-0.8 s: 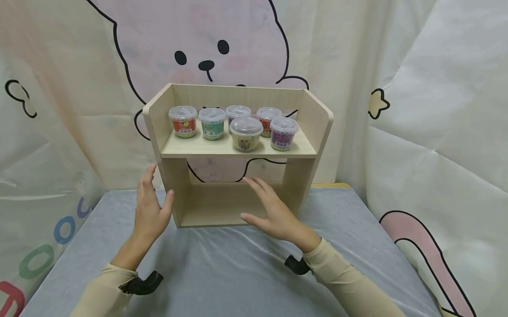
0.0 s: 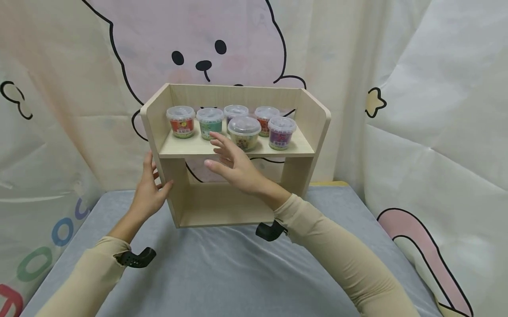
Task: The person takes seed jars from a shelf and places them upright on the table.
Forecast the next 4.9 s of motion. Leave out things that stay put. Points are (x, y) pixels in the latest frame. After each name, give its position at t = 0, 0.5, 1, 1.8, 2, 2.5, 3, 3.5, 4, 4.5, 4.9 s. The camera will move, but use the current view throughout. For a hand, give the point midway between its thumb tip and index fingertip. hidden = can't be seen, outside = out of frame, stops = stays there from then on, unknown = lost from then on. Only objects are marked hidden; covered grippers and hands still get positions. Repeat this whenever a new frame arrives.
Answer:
red-label seed jar: (182, 122) (182, 122) (178, 121) (175, 129) (175, 130) (174, 134) (179, 145) (188, 168) (195, 203) (193, 222) (189, 243)
right hand: (211, 148) (186, 118) (183, 113) (180, 119) (179, 122) (177, 122) (182, 136) (192, 162) (197, 201) (196, 222) (192, 245)

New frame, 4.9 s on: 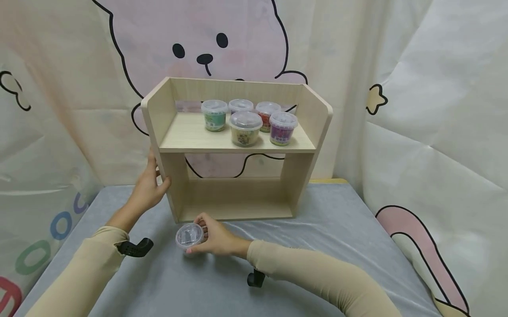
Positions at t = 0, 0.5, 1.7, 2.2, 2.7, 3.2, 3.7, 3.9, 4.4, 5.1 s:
right hand: (192, 239) (192, 243) (211, 196) (224, 180) (242, 168) (254, 153) (263, 137) (260, 128) (254, 115) (248, 119)

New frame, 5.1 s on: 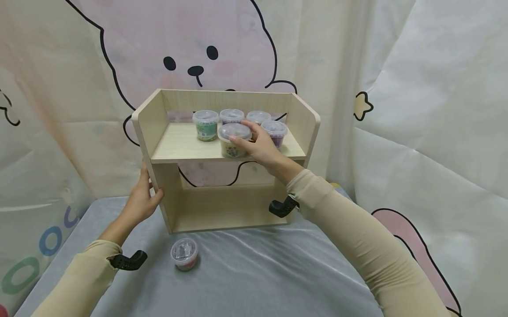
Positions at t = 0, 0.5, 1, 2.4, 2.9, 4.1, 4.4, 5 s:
wide beige-label seed jar: (235, 140) (231, 144) (228, 159) (216, 217) (216, 235) (213, 246) stops
right hand: (239, 128) (237, 135) (234, 151) (219, 216) (219, 232) (217, 244) stops

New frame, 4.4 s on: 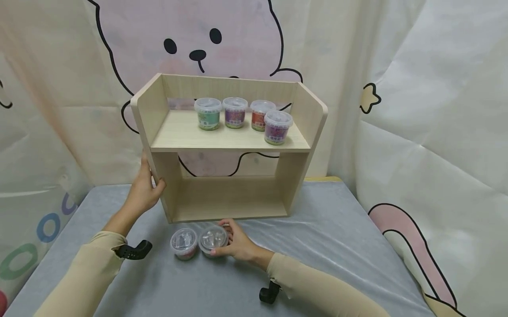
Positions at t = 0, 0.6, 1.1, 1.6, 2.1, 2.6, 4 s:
right hand: (217, 240) (218, 236) (222, 219) (221, 199) (222, 172) (226, 132) (212, 103)

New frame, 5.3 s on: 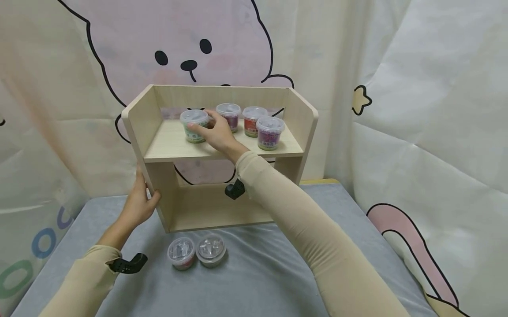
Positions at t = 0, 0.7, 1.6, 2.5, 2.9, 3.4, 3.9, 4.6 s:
teal-label seed jar: (194, 126) (195, 126) (197, 131) (214, 145) (222, 158) (229, 180) (235, 195) (237, 214)
right hand: (199, 116) (198, 117) (201, 120) (220, 135) (229, 152) (235, 176) (239, 191) (241, 212)

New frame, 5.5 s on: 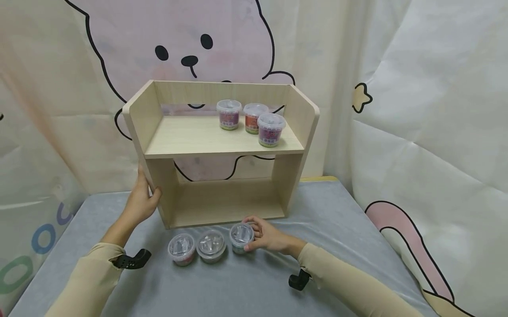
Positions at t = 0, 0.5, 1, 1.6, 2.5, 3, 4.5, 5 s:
right hand: (245, 237) (243, 243) (244, 234) (244, 213) (242, 171) (240, 139) (233, 102) (225, 106)

